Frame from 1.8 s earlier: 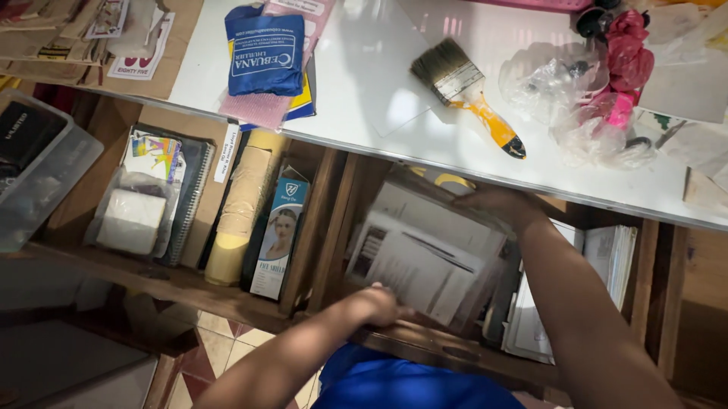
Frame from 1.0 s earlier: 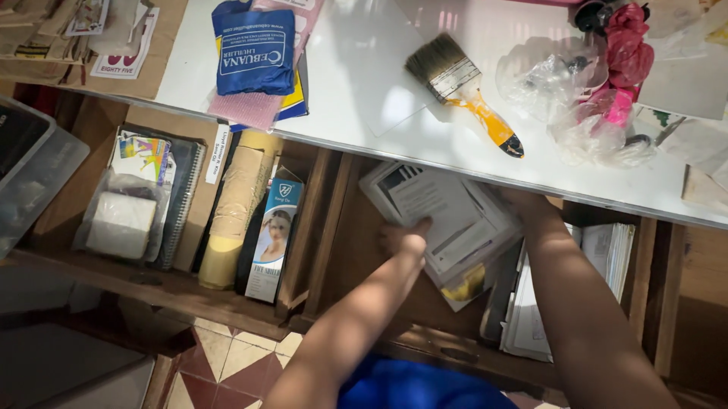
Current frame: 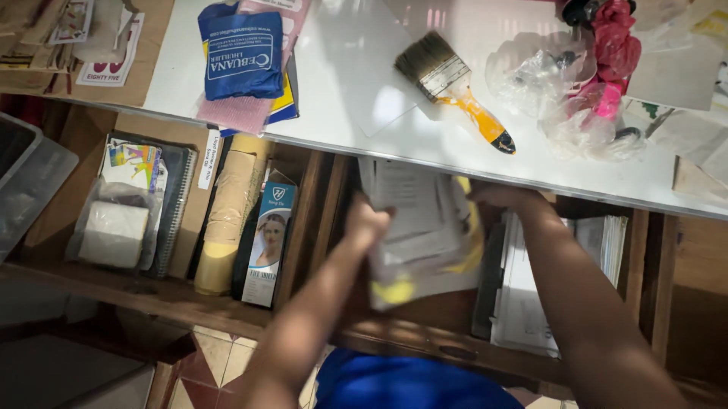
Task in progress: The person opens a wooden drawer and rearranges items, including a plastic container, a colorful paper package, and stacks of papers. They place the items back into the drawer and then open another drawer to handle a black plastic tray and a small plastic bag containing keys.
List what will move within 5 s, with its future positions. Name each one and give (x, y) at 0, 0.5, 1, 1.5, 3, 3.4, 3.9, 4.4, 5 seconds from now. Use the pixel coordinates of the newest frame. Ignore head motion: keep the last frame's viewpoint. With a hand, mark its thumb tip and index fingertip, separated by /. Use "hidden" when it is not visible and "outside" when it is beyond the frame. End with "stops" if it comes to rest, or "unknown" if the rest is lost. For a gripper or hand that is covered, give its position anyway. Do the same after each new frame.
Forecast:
clear flat plastic case of papers: (419, 214) (406, 230) (413, 236) (422, 239) (411, 243) (418, 251) (413, 254) (403, 258) (403, 259)
white and yellow KAUNLARAN magazine: (430, 236) (418, 254) (416, 259) (419, 257) (412, 255) stops
left hand: (398, 214)/(375, 204) (390, 234)/(360, 189) (388, 267)/(380, 262) (392, 267)/(375, 241) (400, 237)/(376, 219) (391, 239)/(372, 224) (395, 253)/(366, 220) (370, 271)/(373, 270) (370, 230)/(382, 262)
right hand: (456, 211)/(460, 211) (460, 249)/(467, 239) (458, 253)/(476, 248) (462, 266)/(474, 250) (444, 253)/(454, 239) (455, 244)/(471, 237) (445, 264)/(473, 254) (442, 266)/(455, 246) (422, 266)/(450, 249)

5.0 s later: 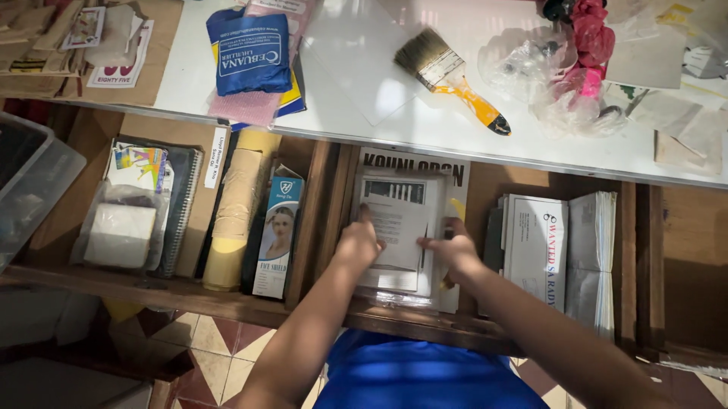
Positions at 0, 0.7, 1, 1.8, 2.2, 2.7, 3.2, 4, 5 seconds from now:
clear flat plastic case of papers: (397, 236) (414, 230) (430, 228) (412, 254) (412, 260) (413, 264) (413, 265) (419, 266) (420, 265)
left hand: (365, 209)/(378, 241) (403, 243)/(372, 210) (403, 239)/(371, 196) (367, 190)/(357, 174) (371, 195)/(364, 177) (385, 226)/(377, 213) (394, 229)/(381, 217) (389, 213)/(393, 197) (392, 216)/(382, 213)
right hand: (416, 241)/(441, 225) (437, 229)/(448, 202) (457, 218)/(460, 194) (416, 245)/(398, 212) (378, 264)/(382, 207) (395, 259)/(393, 216) (416, 255)/(422, 219) (448, 224)/(454, 217) (446, 222)/(455, 215)

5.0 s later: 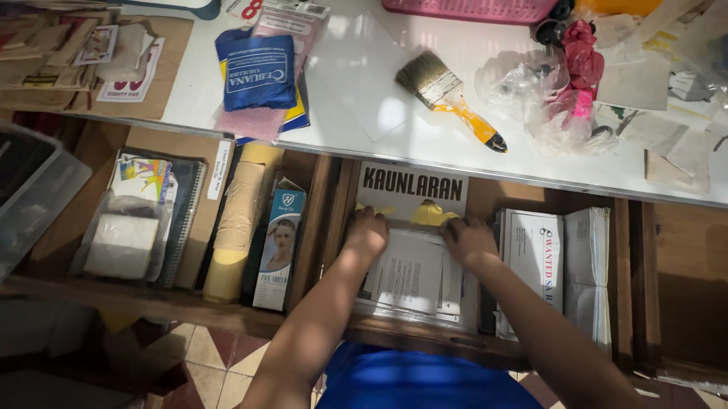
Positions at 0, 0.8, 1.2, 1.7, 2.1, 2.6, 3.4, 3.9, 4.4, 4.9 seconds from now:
clear plastic bin of odds and ends: (25, 191) (25, 191) (25, 191) (25, 191) (71, 200) (52, 215) (3, 237) (12, 195) (50, 166) (9, 171)
yellow strip with holes: hidden outside outside outside outside outside outside (24, 144) outside (15, 155)
left hand: (388, 226)/(378, 223) (343, 269)/(324, 226) (200, 293)/(185, 263) (47, 310)/(29, 279) outside (1, 251)/(36, 239) (21, 193)/(26, 179) (10, 179)/(24, 173) outside outside
right hand: (440, 231)/(449, 225) (368, 276)/(354, 227) (183, 286)/(166, 246) (92, 239)/(128, 201) (100, 192)/(164, 173) (166, 208)/(182, 179) (64, 221)/(69, 211) (41, 177)/(55, 178) (62, 138)/(87, 134) (14, 172)/(50, 171)

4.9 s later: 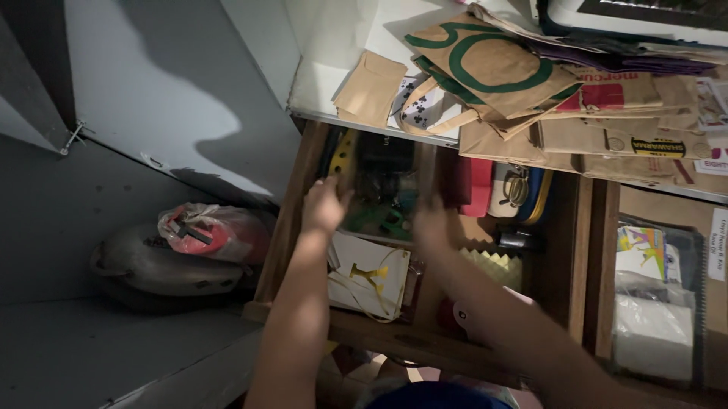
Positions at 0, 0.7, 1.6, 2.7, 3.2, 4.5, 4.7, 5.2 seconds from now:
left hand: (352, 189)/(337, 184) (324, 178)/(329, 187) (322, 238)/(321, 230) (326, 229)/(318, 229) (326, 227)/(321, 226) (333, 241)/(321, 236) (353, 251)/(336, 234) (476, 326)/(463, 308)
right hand: (420, 196)/(428, 194) (405, 242)/(415, 225) (405, 263)/(411, 248) (376, 280)/(389, 248) (382, 277)/(391, 254) (407, 238)/(402, 229) (456, 244)/(444, 226) (540, 320)/(535, 299)

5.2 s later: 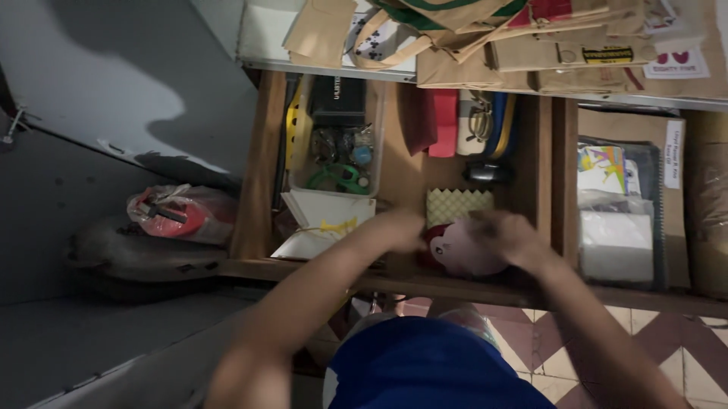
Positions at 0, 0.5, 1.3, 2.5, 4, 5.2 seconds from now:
stack of pouches with pink bunny pouch: (462, 241) (459, 240) (455, 227) (491, 213) outside outside
left hand: (424, 249)/(414, 237) (448, 259)/(429, 238) (452, 224)/(436, 206) (506, 222)/(481, 189) outside outside
right hand: (476, 234)/(473, 218) (466, 249)/(476, 206) (466, 239)/(482, 209) (538, 217)/(545, 185) outside outside

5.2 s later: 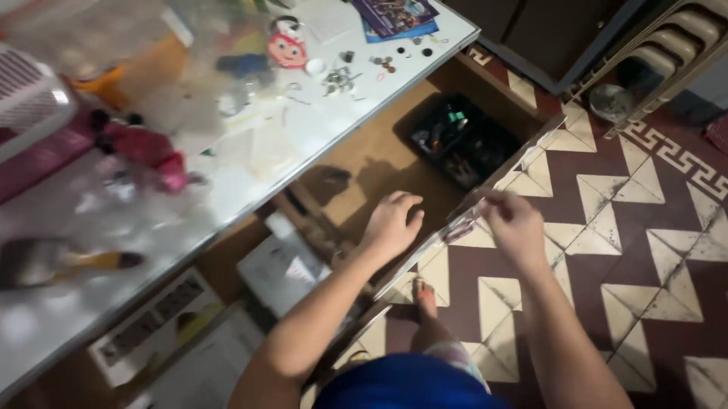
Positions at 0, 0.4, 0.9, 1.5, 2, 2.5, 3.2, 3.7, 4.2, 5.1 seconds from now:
black compartment tray with keys: (457, 139) (447, 151) (420, 143) (387, 197) (185, 399) outside outside outside outside outside
left hand: (421, 217)/(420, 203) (440, 169)/(448, 162) (407, 167)/(415, 156) (389, 212)/(386, 203) (216, 407)/(208, 378) outside outside outside outside outside
right hand: (480, 214)/(481, 200) (520, 149)/(520, 141) (484, 131)/(482, 123) (407, 156)/(400, 143) (260, 311)/(248, 278) outside outside outside outside outside

